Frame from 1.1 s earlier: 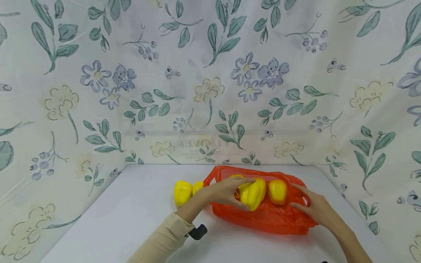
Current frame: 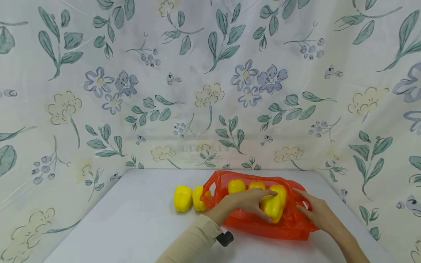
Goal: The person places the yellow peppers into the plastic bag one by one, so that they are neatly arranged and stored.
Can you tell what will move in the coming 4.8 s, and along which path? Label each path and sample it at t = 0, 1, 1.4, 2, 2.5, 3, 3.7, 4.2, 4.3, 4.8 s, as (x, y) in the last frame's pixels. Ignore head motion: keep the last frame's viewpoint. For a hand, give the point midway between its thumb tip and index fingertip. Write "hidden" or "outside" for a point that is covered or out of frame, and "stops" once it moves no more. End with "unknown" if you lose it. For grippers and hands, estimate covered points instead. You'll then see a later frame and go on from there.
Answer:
yellow bell pepper: (272, 207) (280, 215) stops
left hand: (271, 207) (278, 215) (275, 214) (233, 197) (191, 192) (176, 194) (178, 197) stops

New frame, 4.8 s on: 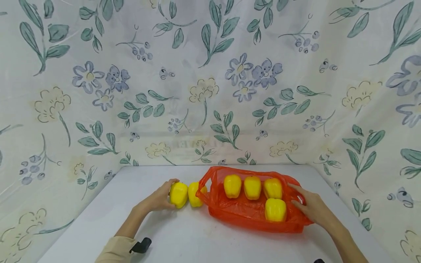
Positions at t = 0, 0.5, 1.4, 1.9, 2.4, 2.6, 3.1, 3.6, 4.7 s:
yellow bell pepper: (178, 194) (178, 187) (198, 175) (217, 179) (233, 184) (238, 185) (248, 191) (250, 198) (252, 206)
left hand: (174, 194) (173, 186) (192, 175) (211, 179) (228, 183) (233, 184) (241, 190) (244, 197) (246, 205)

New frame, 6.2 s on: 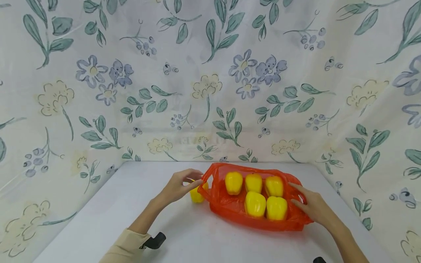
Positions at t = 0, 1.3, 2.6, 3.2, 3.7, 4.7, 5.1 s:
yellow bell pepper: (199, 193) (198, 190) (196, 189) (192, 171) (195, 161) (217, 178) (224, 183)
left hand: (198, 180) (193, 189) (193, 189) (188, 172) (190, 162) (213, 177) (220, 182)

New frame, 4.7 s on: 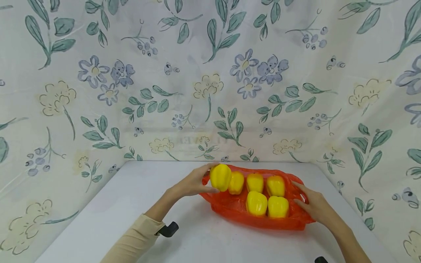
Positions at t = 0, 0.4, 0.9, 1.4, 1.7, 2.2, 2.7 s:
yellow bell pepper: (220, 178) (227, 183) (231, 190) (232, 196) (232, 199) stops
left hand: (216, 177) (222, 183) (226, 190) (227, 195) (227, 199) stops

